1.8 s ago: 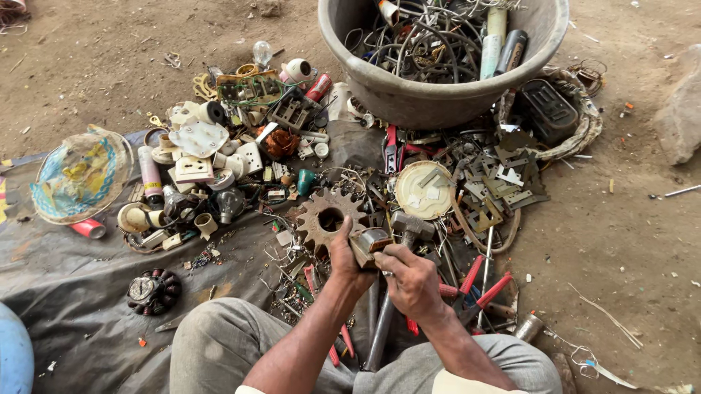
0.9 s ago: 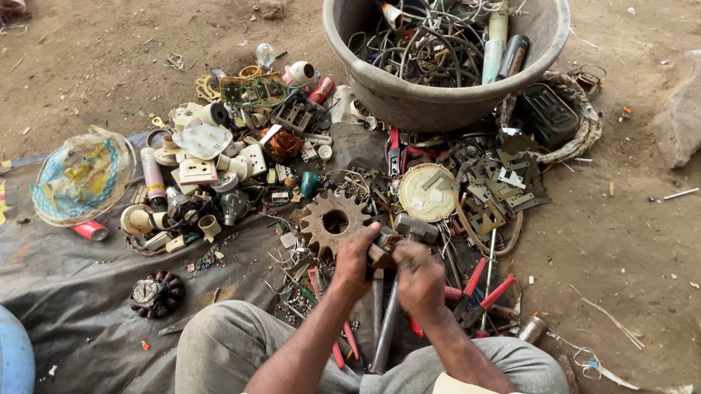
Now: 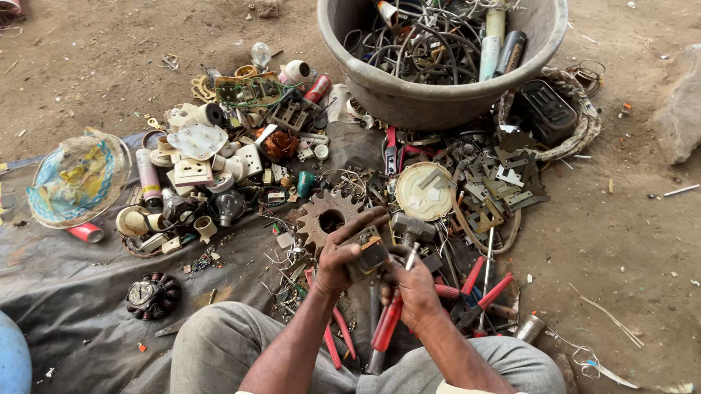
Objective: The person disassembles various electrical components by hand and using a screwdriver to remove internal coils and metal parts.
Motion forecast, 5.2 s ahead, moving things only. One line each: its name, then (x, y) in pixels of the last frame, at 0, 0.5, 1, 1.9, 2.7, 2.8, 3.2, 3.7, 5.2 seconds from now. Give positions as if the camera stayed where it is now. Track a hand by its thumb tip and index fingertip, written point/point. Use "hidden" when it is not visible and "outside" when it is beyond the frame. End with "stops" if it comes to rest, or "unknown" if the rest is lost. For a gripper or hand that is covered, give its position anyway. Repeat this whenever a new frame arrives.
small transformer with laminated core: (370, 252) (355, 243) (374, 269) (359, 260) (359, 253) (359, 253) (359, 250) (356, 249) (373, 273)
red-handled screwdriver: (392, 306) (402, 300) (430, 309) (394, 281) (389, 270) (390, 271) (390, 272) (388, 273) hidden
left hand: (354, 249)/(378, 211) (331, 220)/(356, 211) (363, 219)/(390, 250) (352, 215)/(373, 238) (335, 211)/(364, 231) (339, 211)/(363, 229) (335, 213)/(358, 225) (336, 212)/(356, 224) (360, 225)/(384, 259)
right hand: (390, 259)/(389, 254) (396, 260)/(392, 250) (404, 272)/(402, 257) (397, 296)/(388, 275) (385, 285)/(386, 260) (381, 284)/(383, 259) (384, 283)/(386, 259) (378, 279)/(378, 258) (382, 273)/(382, 262)

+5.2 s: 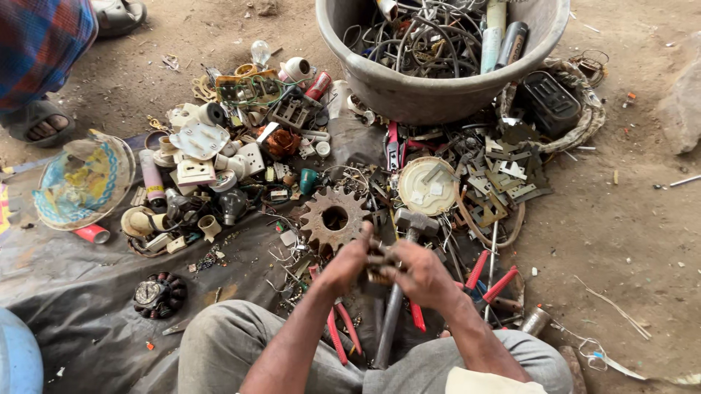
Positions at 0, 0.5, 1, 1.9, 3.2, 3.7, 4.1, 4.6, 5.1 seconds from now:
small transformer with laminated core: (376, 268) (352, 237) (360, 247) (362, 247) (366, 243) (369, 247) (361, 240) (383, 254) (386, 254)
red-handled screwdriver: hidden (400, 300) (397, 270) (399, 267) (404, 264) (401, 268) (403, 260) (405, 251) (416, 262)
left hand: (362, 220)/(387, 253) (328, 216)/(348, 214) (342, 229)/(363, 213) (361, 234)/(367, 221) (357, 238)/(368, 220) (364, 239)/(365, 219) (351, 237)/(356, 222) (384, 261)/(385, 230) (381, 257)/(381, 229)
right hand: (384, 268)/(384, 257) (378, 257)/(379, 268) (380, 260)/(380, 265) (406, 282)/(395, 256) (408, 273)/(401, 249) (401, 280)/(398, 259) (384, 254)/(391, 242) (393, 252)/(394, 257) (400, 246)/(397, 254)

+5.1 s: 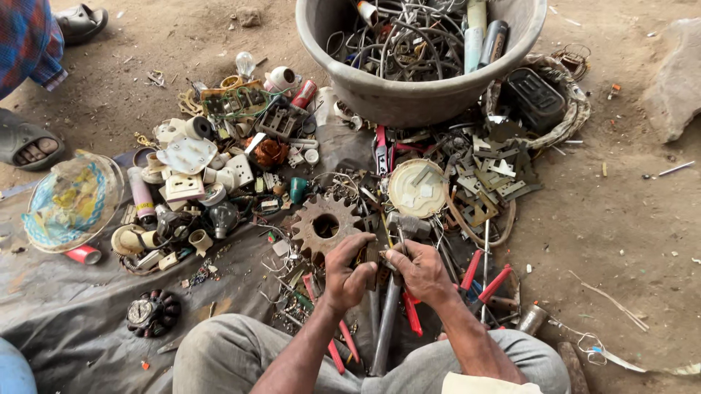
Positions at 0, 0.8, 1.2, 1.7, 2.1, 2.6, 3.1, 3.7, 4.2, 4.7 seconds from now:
small transformer with laminated core: (376, 263) (341, 248) (346, 248) (367, 247) (335, 248) (354, 252) (350, 251) (353, 260) (382, 244) (364, 257)
red-handled screwdriver: (406, 268) hidden hidden (392, 264) (385, 291) (390, 282) (383, 292) (404, 282) (396, 286) (400, 288)
left hand: (370, 267)/(369, 238) (327, 240)/(331, 219) (329, 234)/(348, 218) (345, 220)/(360, 218) (302, 227)/(320, 227) (314, 226)/(338, 228) (316, 222)/(342, 226) (322, 216)/(365, 232) (358, 230)/(379, 230) (349, 231)/(367, 228)
right hand: (389, 254)/(387, 261) (396, 253)/(393, 259) (362, 273)/(387, 231) (357, 273)/(379, 241) (347, 283)/(376, 237) (350, 280)/(369, 246) (370, 259)/(368, 272) (376, 265)/(380, 238) (367, 263)/(378, 247) (382, 256)/(379, 262)

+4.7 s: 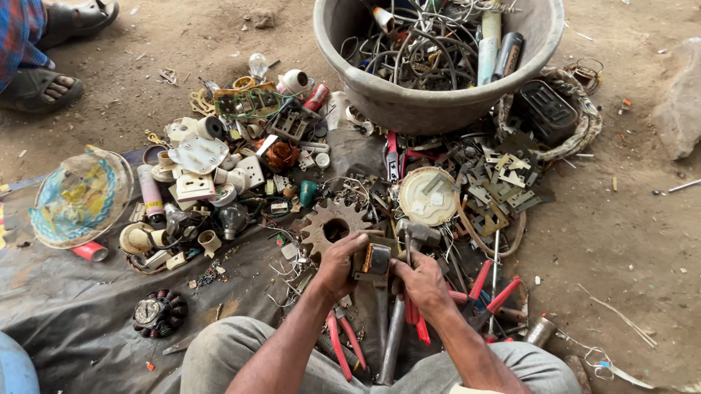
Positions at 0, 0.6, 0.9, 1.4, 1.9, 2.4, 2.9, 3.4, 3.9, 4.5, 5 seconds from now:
small transformer with laminated core: (375, 260) (368, 255) (372, 259) (369, 259) (374, 266) (359, 254) (357, 251) (366, 247) (373, 259) stops
red-handled screwdriver: (410, 293) (406, 296) (407, 292) (407, 292) (396, 304) hidden hidden hidden hidden (394, 302) (397, 297)
left hand: (362, 234)/(379, 232) (351, 231)/(374, 233) (362, 234)/(378, 236) (353, 229)/(371, 237) (360, 240)/(374, 235) (311, 217)/(315, 216) (329, 222)/(337, 226) (331, 216)/(335, 220) (363, 230)/(361, 232) (371, 245)/(360, 228) (363, 239)/(358, 227)
right hand: (393, 261)/(389, 266) (384, 259)/(386, 263) (388, 259)/(388, 264) (385, 264)/(387, 238) (361, 288)/(371, 253) (349, 261)/(374, 228) (351, 263)/(368, 231) (358, 257)/(381, 224) (354, 278)/(378, 248) (385, 272)/(383, 259) (383, 264)/(396, 246)

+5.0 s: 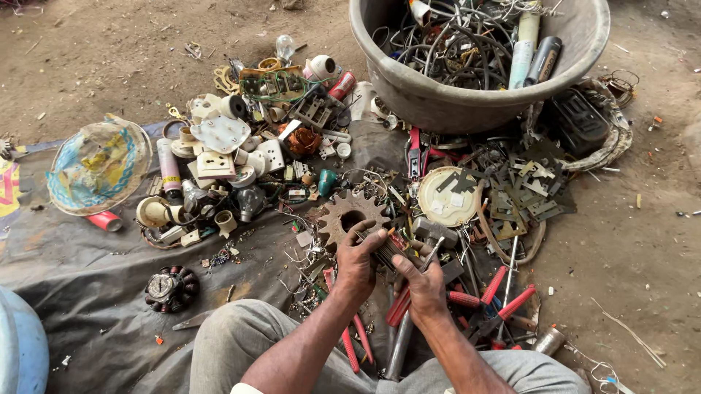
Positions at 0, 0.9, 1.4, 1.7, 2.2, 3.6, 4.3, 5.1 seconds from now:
small transformer with laminated core: (388, 248) (380, 245) (382, 244) (359, 229) (382, 244) (411, 255) (497, 231) (402, 236)
red-handled screwdriver: (407, 293) (415, 267) (407, 269) (406, 267) (405, 264) (445, 291) (494, 281) (413, 281)
left hand: (379, 232)/(374, 220) (361, 222)/(358, 228) (370, 225)/(367, 231) (343, 209)/(345, 217) (366, 224)/(368, 231) (396, 236)/(396, 237) (446, 196)/(450, 185) (360, 200)/(394, 204)
right hand: (398, 259)/(410, 243) (385, 267)/(400, 251) (395, 265)/(401, 262) (451, 253)/(455, 261) (395, 259)/(404, 258) (429, 258)/(428, 270) (516, 249)/(506, 247) (420, 249)/(411, 250)

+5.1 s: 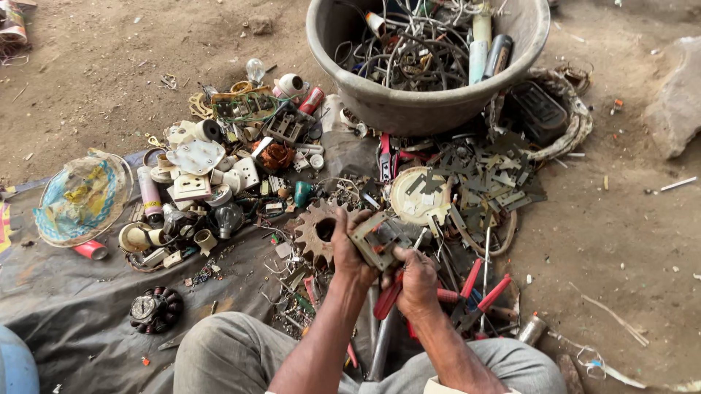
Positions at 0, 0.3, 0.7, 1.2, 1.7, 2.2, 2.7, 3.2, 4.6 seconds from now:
small transformer with laminated core: (380, 240) (377, 240) (378, 243) (366, 239) (341, 232) (337, 226) (363, 272) (355, 278) (344, 240)
red-handled screwdriver: (395, 283) (399, 287) (397, 289) (395, 295) (419, 277) (399, 303) (406, 299) (405, 304) (395, 297)
left hand: (335, 209)/(370, 209) (340, 214)/(367, 212) (338, 217)/(358, 217) (328, 212)/(355, 213) (298, 214)/(324, 213) (304, 208)/(323, 205) (344, 209)/(373, 225) (348, 218)/(378, 242) (315, 218)/(341, 212)
right hand: (400, 251)/(391, 253) (400, 248)/(390, 249) (398, 253)/(388, 253) (390, 248)/(387, 255) (436, 232)/(417, 238) (397, 258)/(389, 261) (378, 262)/(374, 255) (372, 273)/(373, 271) (388, 253)/(383, 258)

